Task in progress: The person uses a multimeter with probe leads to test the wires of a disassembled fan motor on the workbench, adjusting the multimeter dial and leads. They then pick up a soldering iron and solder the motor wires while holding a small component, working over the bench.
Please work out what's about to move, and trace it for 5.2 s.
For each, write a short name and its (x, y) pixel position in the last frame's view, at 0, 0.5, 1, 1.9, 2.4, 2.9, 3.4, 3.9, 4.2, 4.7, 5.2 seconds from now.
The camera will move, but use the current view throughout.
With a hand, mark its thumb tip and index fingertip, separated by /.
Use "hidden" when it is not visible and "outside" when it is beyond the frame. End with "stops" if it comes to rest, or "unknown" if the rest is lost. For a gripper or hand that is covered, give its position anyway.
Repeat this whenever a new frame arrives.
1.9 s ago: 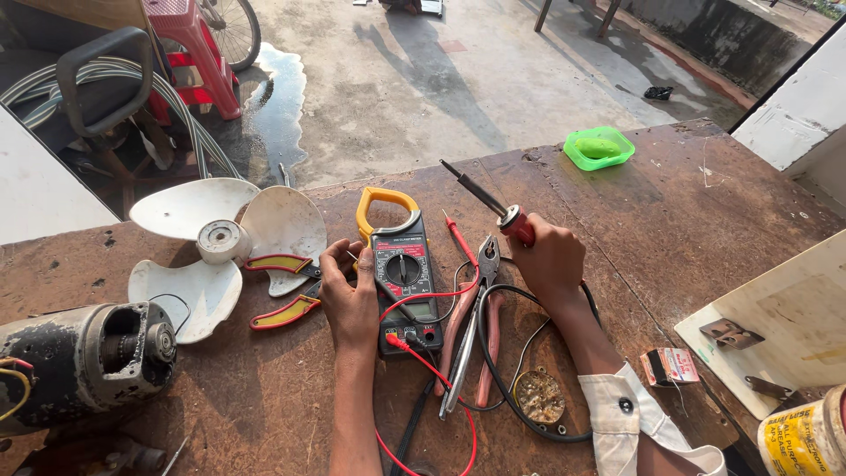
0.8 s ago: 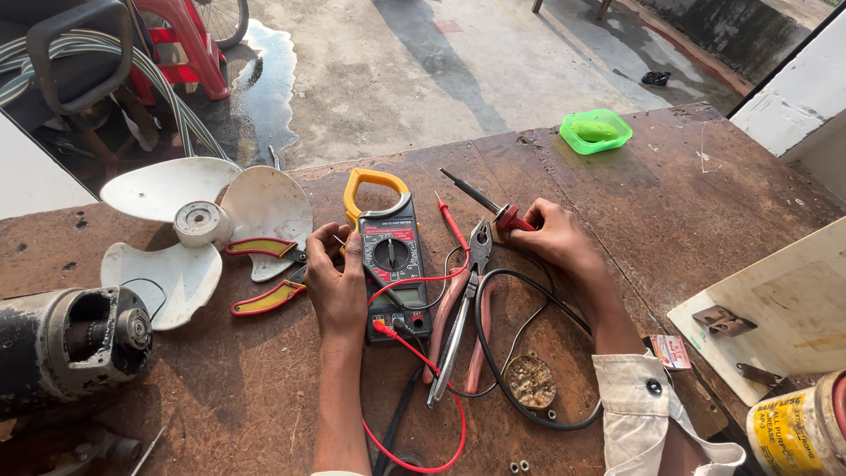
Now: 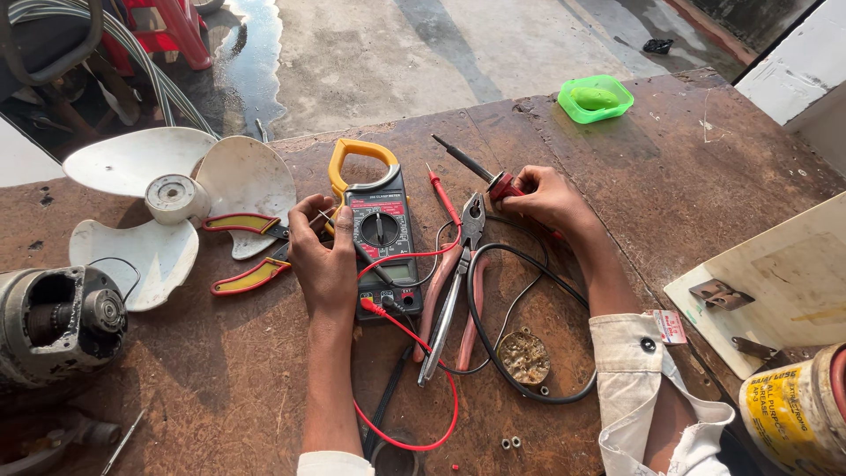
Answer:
left hand: (344, 208)/(325, 200) (341, 204)/(325, 198) (346, 203)/(324, 194) (329, 202)/(312, 211) (342, 205)/(333, 201) (370, 208)/(364, 194) (363, 208)/(353, 187) (359, 199)/(334, 171) (391, 204)/(359, 161) (410, 230)/(402, 186) (549, 296)/(583, 247)
right hand: (502, 205)/(516, 196) (503, 202)/(516, 191) (504, 199)/(517, 191) (506, 199)/(517, 189) (508, 208)/(518, 191) (512, 212)/(521, 190) (369, 209)/(369, 188) (373, 213)/(371, 193) (393, 206)/(376, 186) (406, 197)/(383, 178) (376, 204)/(369, 185)

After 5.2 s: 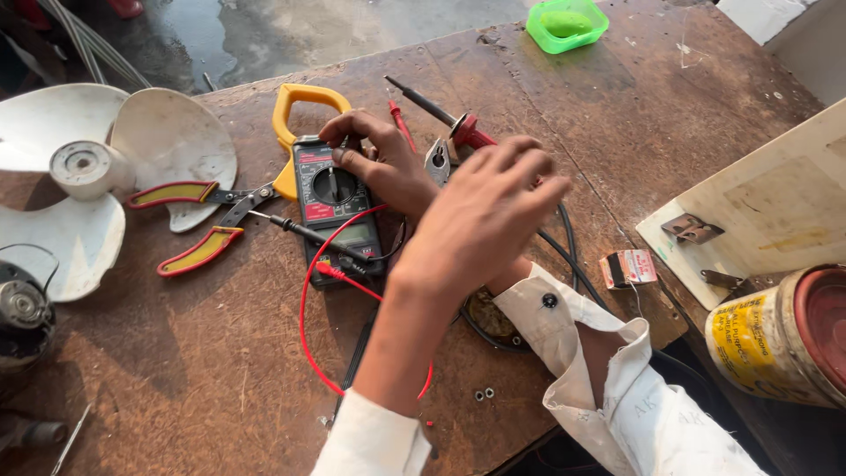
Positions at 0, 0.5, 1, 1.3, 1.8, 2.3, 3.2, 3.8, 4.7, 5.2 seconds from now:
red-handled soldering iron: (465, 130) (465, 130) (465, 130) (465, 130) (470, 134) (490, 90) (484, 93) (513, 86) (493, 90) (486, 92)
small red and white matchbox with solder wire: (628, 268) (648, 241) (270, 132) (271, 152) (280, 154) (268, 157) (271, 155) (268, 147) (267, 156) (274, 159)
left hand: (522, 241)/(554, 187) (638, 246)/(648, 220) (283, 120)/(261, 99) (293, 125)/(283, 147) (333, 157)/(275, 138) (313, 153)/(278, 139) (338, 145)/(328, 131) (345, 174)/(332, 158) (312, 125)/(290, 115) (315, 133)/(300, 126)
right hand: (335, 158)/(325, 137) (328, 169)/(315, 145) (339, 157)/(330, 131) (398, 119)/(437, 61) (481, 165)/(483, 146) (492, 110)/(507, 98) (492, 105)/(516, 86) (521, 107)/(540, 101) (502, 98)/(521, 85) (490, 99)/(513, 88)

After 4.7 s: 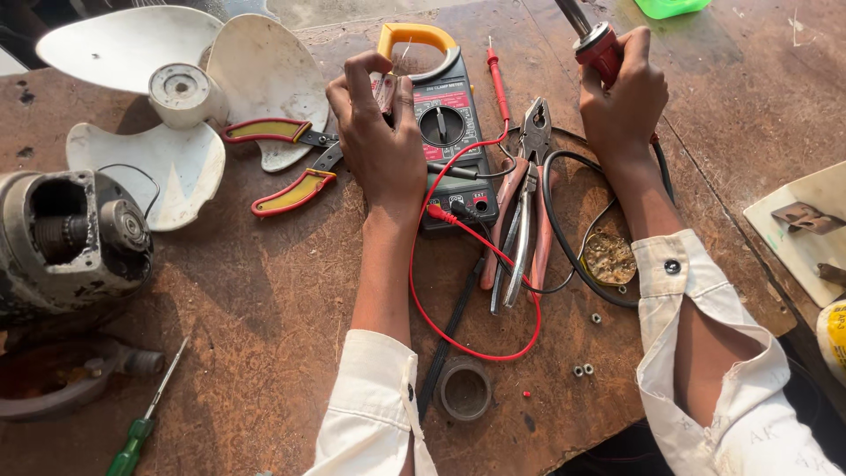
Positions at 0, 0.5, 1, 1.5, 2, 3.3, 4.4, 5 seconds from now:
red-handled soldering iron: (599, 49) (596, 50) (595, 52) (593, 58) (580, 62) (593, 55) (592, 71) (596, 62)
small red and white matchbox with solder wire: (383, 93) (378, 100) (374, 108) (398, 124) (394, 137) (373, 125) (332, 132) (345, 129)
left hand: (400, 76)/(380, 62) (399, 85)/(387, 75) (396, 92)/(390, 87) (423, 114)/(416, 109) (421, 131)/(412, 122) (397, 106)/(391, 96) (348, 122)/(342, 100) (369, 130)/(325, 88)
right hand: (589, 65)/(614, 52) (575, 66)/(604, 55) (573, 70)/(600, 61) (576, 78)/(596, 65) (573, 85)/(589, 66) (555, 65)/(577, 46) (576, 61)/(575, 32) (571, 40)/(571, 27)

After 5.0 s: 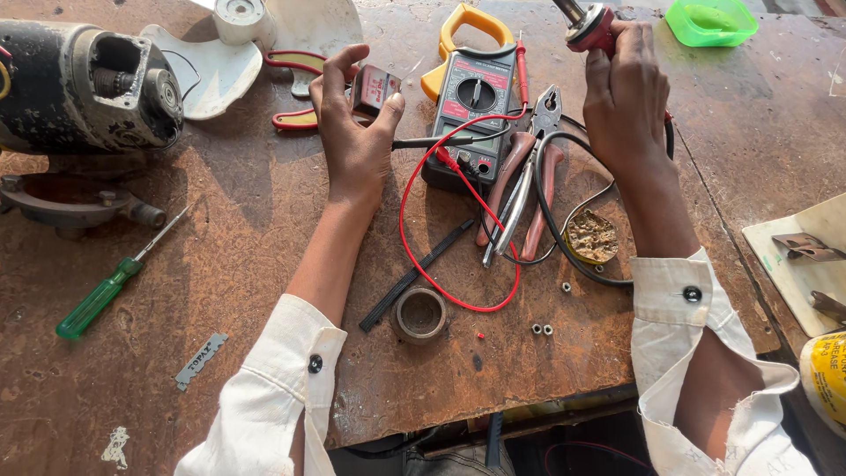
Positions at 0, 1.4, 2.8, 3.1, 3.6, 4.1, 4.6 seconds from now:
red-handled soldering iron: (592, 29) (535, 78) (538, 75) (536, 76) (538, 75) (534, 79) (525, 85)
small red and white matchbox with solder wire: (374, 91) (350, 129) (346, 119) (344, 122) (325, 124) (333, 130) (329, 130)
left hand: (395, 98)/(363, 49) (348, 116)/(340, 102) (344, 109)/(345, 94) (346, 109)/(352, 95) (343, 110)/(342, 108) (351, 118)/(350, 113) (346, 112)/(347, 113)
right hand: (599, 52)/(601, 40) (541, 94)/(552, 63) (544, 87)/(557, 64) (542, 91)/(551, 62) (549, 91)/(555, 60) (546, 96)/(552, 61) (534, 103)/(540, 68)

